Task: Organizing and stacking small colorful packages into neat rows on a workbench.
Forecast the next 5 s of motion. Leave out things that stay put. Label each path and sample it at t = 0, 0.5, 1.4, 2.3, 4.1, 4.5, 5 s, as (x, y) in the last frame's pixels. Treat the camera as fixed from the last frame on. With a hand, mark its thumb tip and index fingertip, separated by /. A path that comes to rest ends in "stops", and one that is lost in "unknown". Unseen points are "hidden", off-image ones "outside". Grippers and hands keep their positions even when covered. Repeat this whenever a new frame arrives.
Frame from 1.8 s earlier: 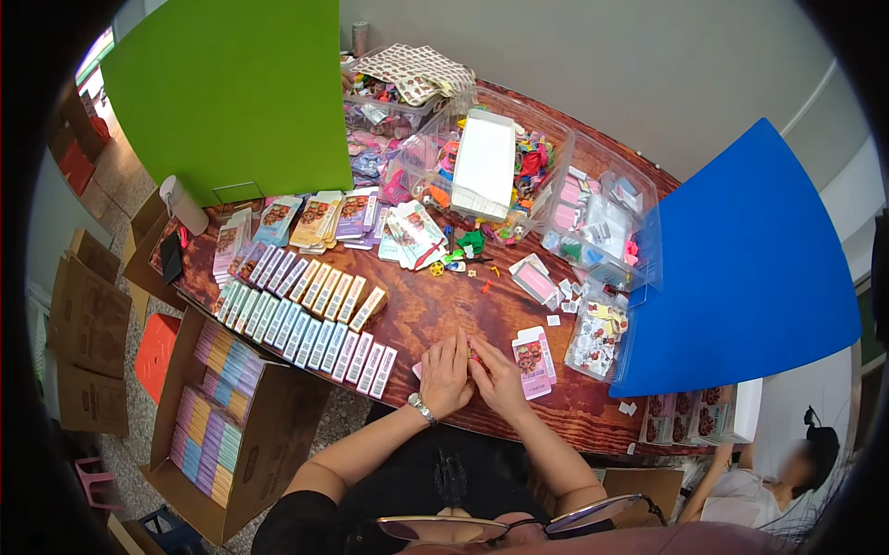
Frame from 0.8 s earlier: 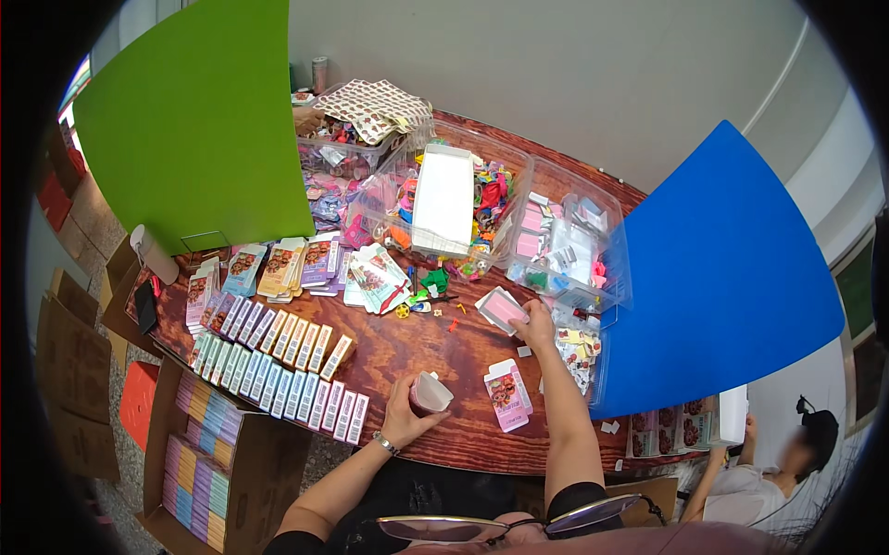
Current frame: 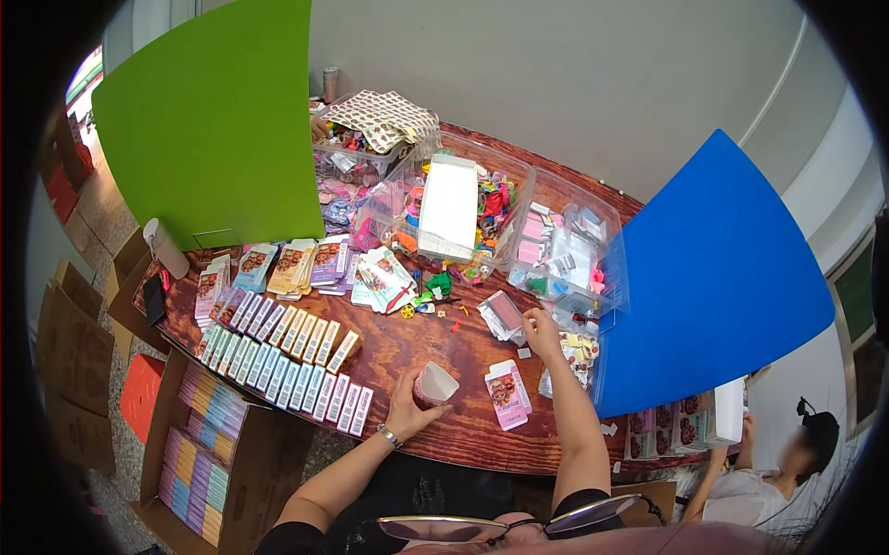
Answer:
pink card in clear sleeve: (506, 314) (448, 366) hidden hidden hidden hidden hidden
small yellow toy: (407, 311) (407, 311) (407, 311) (407, 311) (404, 312) (422, 375) hidden
left hand: (449, 405)/(426, 368) (444, 395)/(418, 371) (435, 401)/(411, 375) (436, 402)/(406, 375) (436, 404)/(406, 379) (442, 400)/(415, 373) (445, 411)/(422, 381)
right hand: (527, 317)/(528, 316) (485, 368)/(481, 359) (448, 329)/(444, 319) (461, 313)/(462, 309) (413, 317)/(418, 308) (441, 374)/(439, 362) (571, 340)/(577, 339)

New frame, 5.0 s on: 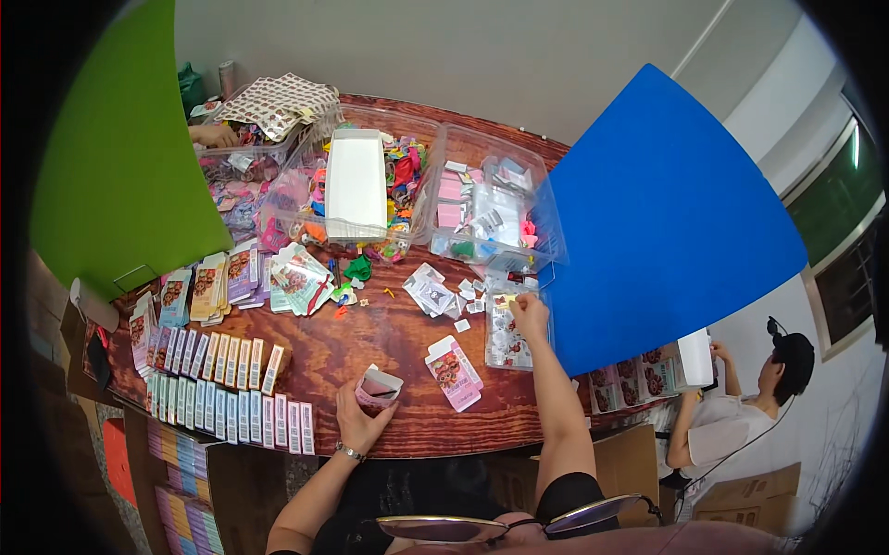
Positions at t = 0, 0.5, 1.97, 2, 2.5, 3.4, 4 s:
right hand: (509, 301)/(516, 299) (512, 305)/(516, 307) (495, 330)/(497, 322) (496, 330)/(498, 323) (507, 321)/(510, 321) (390, 386)/(377, 375) (389, 398)/(382, 382)

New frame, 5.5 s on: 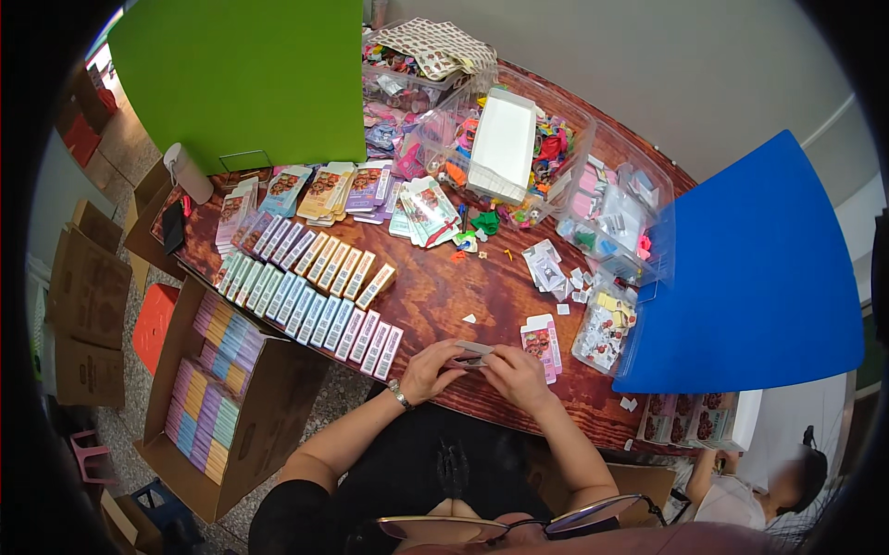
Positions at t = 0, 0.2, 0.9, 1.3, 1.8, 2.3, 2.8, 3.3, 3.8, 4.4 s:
pink printed carton: (471, 355) (470, 355) (460, 353) (462, 356) (454, 356) (448, 356) (458, 360) (452, 363) (434, 364) (414, 364)
left hand: (462, 371)/(462, 348) (462, 371)/(461, 347) (445, 366)/(450, 352) (445, 366)/(452, 353) (445, 365)/(446, 350) (444, 364)/(442, 344) (442, 364)/(448, 354) (437, 372)/(448, 361) (448, 376)/(459, 358) (436, 387)/(445, 369)
right hand: (486, 370)/(490, 357) (483, 370)/(485, 356) (479, 363)/(473, 352) (479, 354)/(474, 334) (469, 363)/(464, 350) (470, 369)/(455, 354) (476, 373)/(469, 355) (474, 377)/(465, 364) (452, 365)/(443, 343) (528, 363)/(555, 338)

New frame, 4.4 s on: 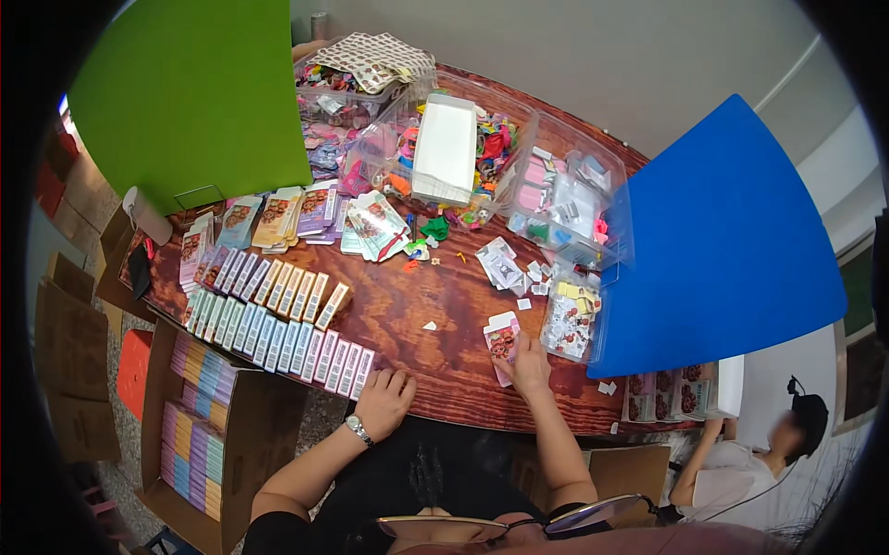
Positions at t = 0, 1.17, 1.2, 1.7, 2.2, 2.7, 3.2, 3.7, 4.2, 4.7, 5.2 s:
pink printed carton: (503, 345) (440, 349) (441, 349) (451, 362) (443, 359) (444, 363) (450, 366) (450, 365) (446, 363) stops
left hand: (407, 397)/(412, 379) (450, 362)/(428, 334) (450, 363)/(430, 336) (458, 377)/(445, 349) (457, 377)/(428, 334) (452, 382)/(430, 333) (449, 384)/(431, 335) (449, 383)/(433, 334) (452, 378)/(432, 330) (470, 387)/(431, 323) (457, 378)/(433, 346)
right hand: (496, 361)/(520, 333) (451, 370)/(453, 353) (451, 371)/(453, 354) (468, 351)/(464, 347) (456, 363)/(456, 348) (458, 370)/(454, 350) (463, 375)/(464, 352) (466, 372)/(466, 347) (459, 378)/(463, 346) (469, 344)/(457, 335) (504, 279)/(521, 264)

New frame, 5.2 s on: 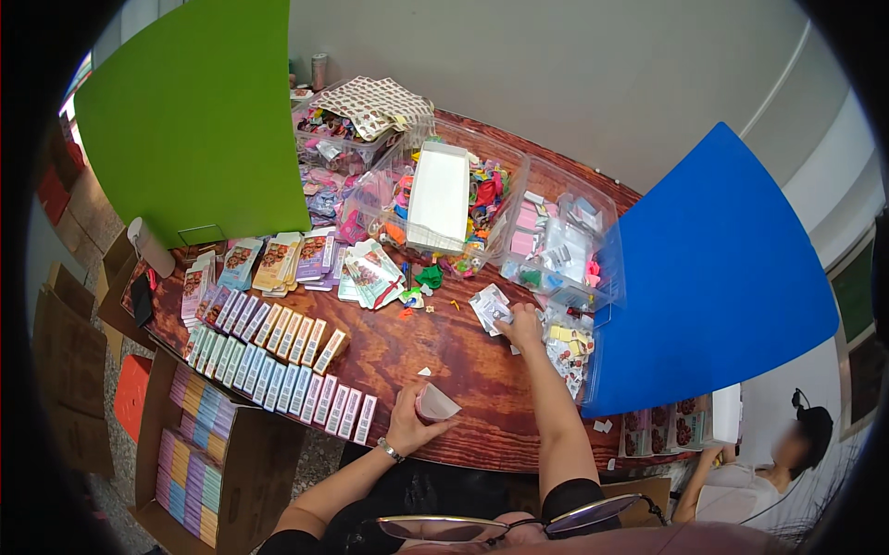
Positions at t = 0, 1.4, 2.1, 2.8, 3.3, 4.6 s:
pink printed carton: (435, 405) (438, 393) (446, 409) (431, 386) (436, 393) (447, 397)
green plastic toy: (429, 276) (429, 276) (428, 276) (440, 375) hidden (447, 398)
card in clear sleeve: (490, 307) (440, 389) hidden hidden hidden hidden
right hand: (499, 324)/(516, 309) (458, 392)/(443, 375) (431, 287)/(435, 274) (450, 375)/(450, 364) (446, 409)/(436, 386) (563, 341)/(565, 338)

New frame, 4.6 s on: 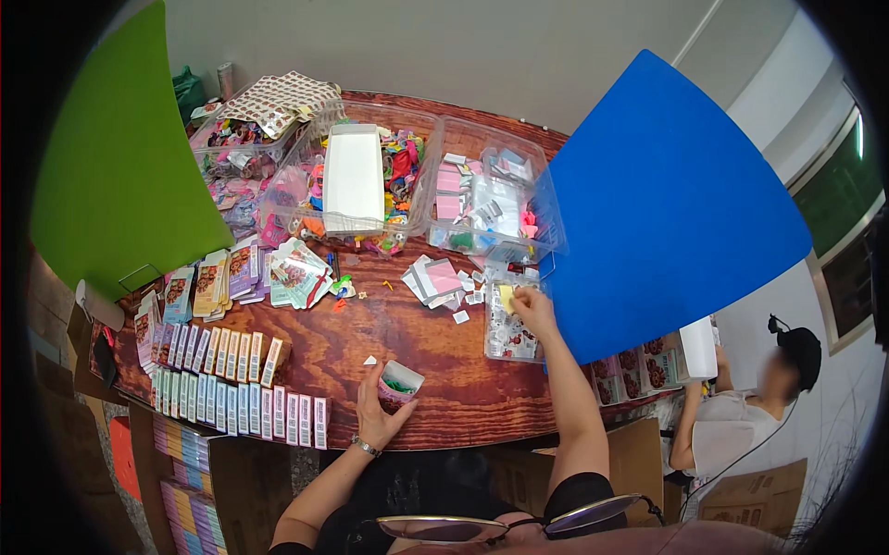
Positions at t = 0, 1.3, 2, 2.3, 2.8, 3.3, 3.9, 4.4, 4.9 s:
green plastic toy: (396, 386) (399, 391) (399, 391) (397, 387) (399, 386) (392, 380) (380, 392) (386, 396) (397, 403)
left hand: (412, 404)/(380, 365) (415, 407)/(383, 368) (416, 407)/(385, 367) (415, 406)/(384, 367) (414, 406)/(384, 366) (415, 397)/(383, 359) (406, 394)/(373, 362) (408, 405)/(387, 382) (394, 405)/(391, 391)
right hand: (510, 301)/(513, 298) (494, 333)/(497, 322) (516, 314)/(523, 313) (515, 312)/(522, 310) (518, 320)/(522, 313) (404, 382)/(398, 366) (398, 394)/(391, 376) (409, 399)/(403, 385) (417, 391)/(406, 378)

